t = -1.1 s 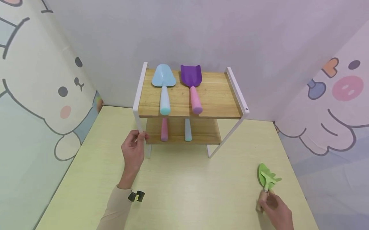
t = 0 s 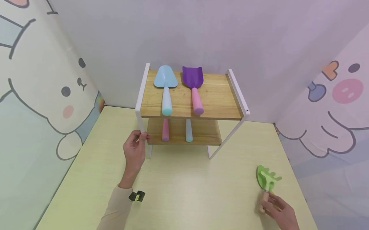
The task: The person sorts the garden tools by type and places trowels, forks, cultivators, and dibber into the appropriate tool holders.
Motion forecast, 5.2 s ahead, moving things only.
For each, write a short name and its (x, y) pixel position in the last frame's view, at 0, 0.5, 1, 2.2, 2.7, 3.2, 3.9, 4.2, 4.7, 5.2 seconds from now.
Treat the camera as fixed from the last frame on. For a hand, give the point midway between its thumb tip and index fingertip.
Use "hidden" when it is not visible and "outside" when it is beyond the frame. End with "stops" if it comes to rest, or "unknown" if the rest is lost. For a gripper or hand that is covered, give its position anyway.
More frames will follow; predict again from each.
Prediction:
green hand rake with wooden handle: (267, 189) (265, 187) (263, 184) (245, 174) (234, 171) (225, 165) (218, 154) (216, 147) (213, 138) (209, 134)
right hand: (268, 201) (267, 198) (265, 194) (247, 186) (238, 182) (228, 176) (220, 165) (217, 159) (213, 148) (210, 140)

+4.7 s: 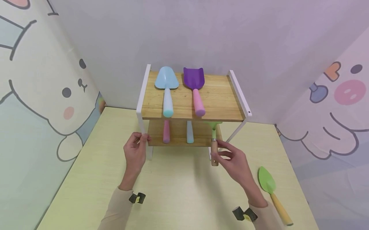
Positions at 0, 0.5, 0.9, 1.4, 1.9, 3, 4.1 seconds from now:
green hand rake with wooden handle: (214, 140) (211, 135) (208, 133) (205, 132) (205, 132) (207, 128) (209, 131)
right hand: (214, 150) (211, 142) (208, 135) (205, 132) (205, 134) (209, 126) (210, 139)

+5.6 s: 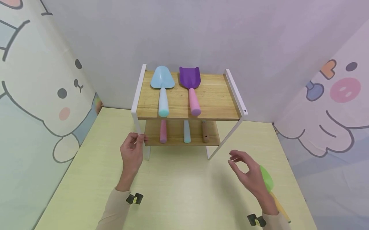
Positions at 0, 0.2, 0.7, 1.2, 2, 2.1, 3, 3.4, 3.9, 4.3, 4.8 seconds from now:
green trowel with yellow handle: (271, 192) (271, 192) (271, 192) (271, 192) (271, 192) (271, 192) (272, 191) (270, 192) (267, 192) (265, 190) (260, 184)
right hand: (232, 160) (236, 163) (247, 169) (257, 176) (272, 193) (273, 195) (277, 206) (275, 206) (274, 205) (272, 202) (268, 198)

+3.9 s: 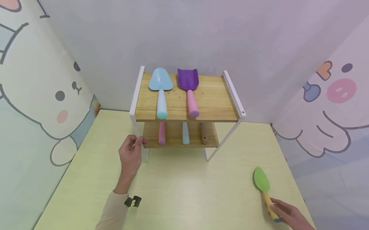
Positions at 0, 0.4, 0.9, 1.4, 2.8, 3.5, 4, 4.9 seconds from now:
green trowel with yellow handle: (265, 193) (263, 191) (258, 184) (257, 179) (254, 169) (246, 161) (240, 151) (235, 128)
right hand: (273, 205) (271, 203) (267, 198) (266, 194) (263, 191) (258, 184) (252, 174) (244, 150)

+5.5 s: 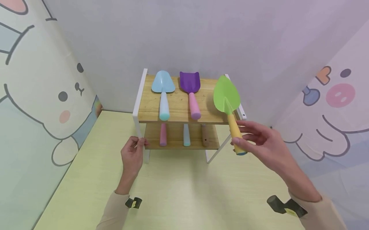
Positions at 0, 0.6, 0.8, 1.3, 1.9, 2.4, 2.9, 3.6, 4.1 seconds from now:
green trowel with yellow handle: (231, 114) (226, 106) (226, 102) (221, 99) (218, 97) stops
right hand: (237, 133) (233, 121) (232, 117) (225, 110) (220, 106) (220, 105) (226, 103) (237, 114) (238, 130)

